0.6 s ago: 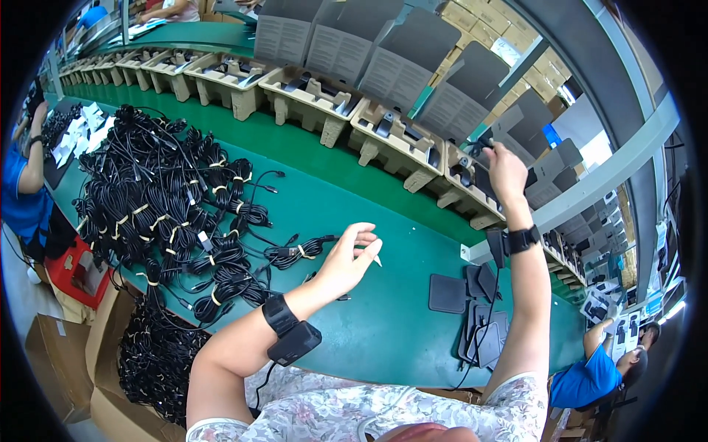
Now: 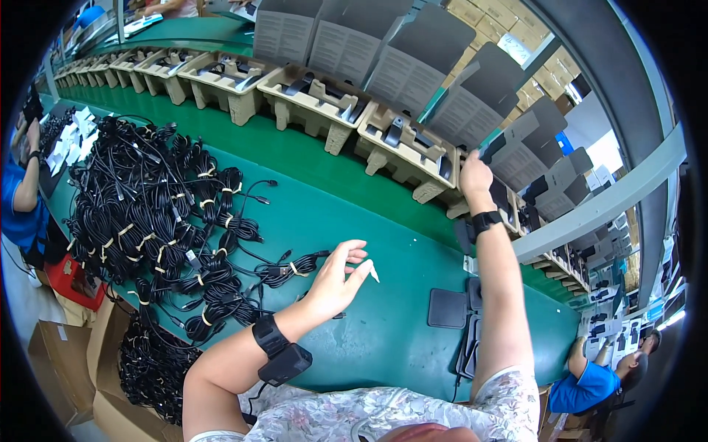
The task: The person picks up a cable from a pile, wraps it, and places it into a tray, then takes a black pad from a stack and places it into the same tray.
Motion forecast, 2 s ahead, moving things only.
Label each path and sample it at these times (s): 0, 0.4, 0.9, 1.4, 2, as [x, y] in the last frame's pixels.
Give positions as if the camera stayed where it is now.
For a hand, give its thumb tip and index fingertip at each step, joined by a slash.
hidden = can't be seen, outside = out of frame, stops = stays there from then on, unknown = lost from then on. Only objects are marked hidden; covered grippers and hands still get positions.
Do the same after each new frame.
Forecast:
coiled black cable: [466, 155] [462, 172] hidden hidden hidden
coiled black cable with tie: [288, 270] [288, 270] [288, 270] [282, 252] [340, 275]
black square pad: [447, 308] [447, 308] [447, 308] [436, 297] [452, 136]
left hand: [368, 266]/[361, 244] [377, 287]/[373, 260] [333, 259]/[334, 242] [299, 246]/[298, 238] [359, 286]/[360, 272]
right hand: [469, 159]/[471, 167] [462, 168]/[462, 169] [472, 172]/[473, 166] [443, 312]/[443, 282] [464, 138]/[469, 147]

